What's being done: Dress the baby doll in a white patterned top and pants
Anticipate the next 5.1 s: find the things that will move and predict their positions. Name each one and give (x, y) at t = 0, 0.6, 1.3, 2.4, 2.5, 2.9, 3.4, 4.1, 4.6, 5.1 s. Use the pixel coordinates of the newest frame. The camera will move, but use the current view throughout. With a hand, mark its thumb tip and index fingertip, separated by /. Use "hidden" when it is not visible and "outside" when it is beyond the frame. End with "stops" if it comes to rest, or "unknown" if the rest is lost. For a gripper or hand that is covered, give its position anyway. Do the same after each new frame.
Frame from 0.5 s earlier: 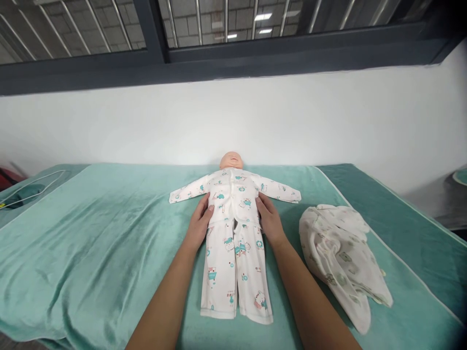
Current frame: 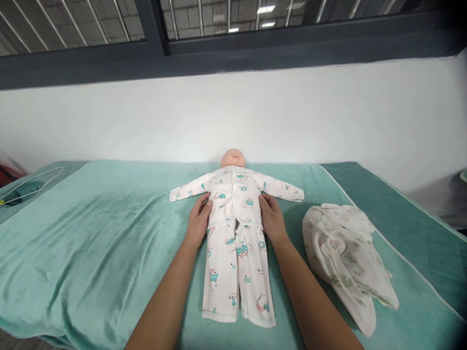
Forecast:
left hand: (211, 200)/(211, 194) (219, 171)/(222, 167) (231, 170)/(237, 167) (229, 183)/(235, 179) (228, 183)/(234, 180) (228, 184)/(234, 180) (227, 183)/(235, 178) (229, 182)/(235, 179) (234, 183)/(235, 181) (235, 189)/(237, 191)
right hand: (261, 195)/(257, 197) (255, 178)/(255, 175) (244, 171)/(238, 169) (244, 177)/(237, 183) (244, 177)/(238, 183) (240, 176)/(234, 182) (240, 175)/(235, 183) (240, 181)/(234, 174) (240, 179)/(237, 177) (245, 175)/(244, 171)

